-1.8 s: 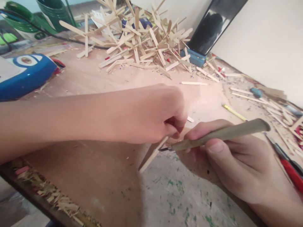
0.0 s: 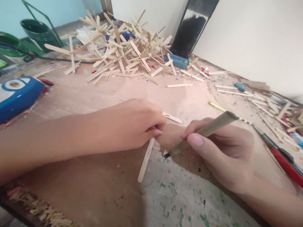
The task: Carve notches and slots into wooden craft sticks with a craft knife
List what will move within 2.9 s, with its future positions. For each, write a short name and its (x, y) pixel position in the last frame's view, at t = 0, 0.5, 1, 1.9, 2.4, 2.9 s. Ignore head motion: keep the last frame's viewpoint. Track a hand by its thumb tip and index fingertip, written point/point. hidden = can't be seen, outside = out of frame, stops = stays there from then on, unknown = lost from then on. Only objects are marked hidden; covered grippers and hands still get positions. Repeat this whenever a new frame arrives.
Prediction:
craft knife with olive handle: (205, 132) (217, 123) (233, 129) (223, 135) (222, 138) (212, 137)
wooden craft stick: (147, 157) (148, 155) (168, 144) (170, 150) stops
left hand: (154, 127)/(148, 137) (146, 131)/(148, 145) (152, 134)/(148, 144) (148, 127)/(151, 142) (148, 129)/(151, 142) (146, 132)/(152, 144)
right hand: (178, 130)/(186, 142) (188, 124)/(193, 134) (207, 119)/(198, 137) (202, 131)/(194, 147) (206, 137)/(192, 147) (173, 146)/(183, 142)

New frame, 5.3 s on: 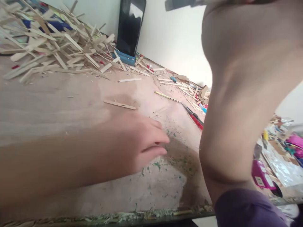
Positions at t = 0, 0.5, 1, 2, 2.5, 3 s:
craft knife with olive handle: hidden hidden (154, 93) (127, 108) (136, 104) (125, 110)
left hand: (163, 145)/(157, 154) (177, 145)/(168, 157) (100, 121)/(118, 130) unknown

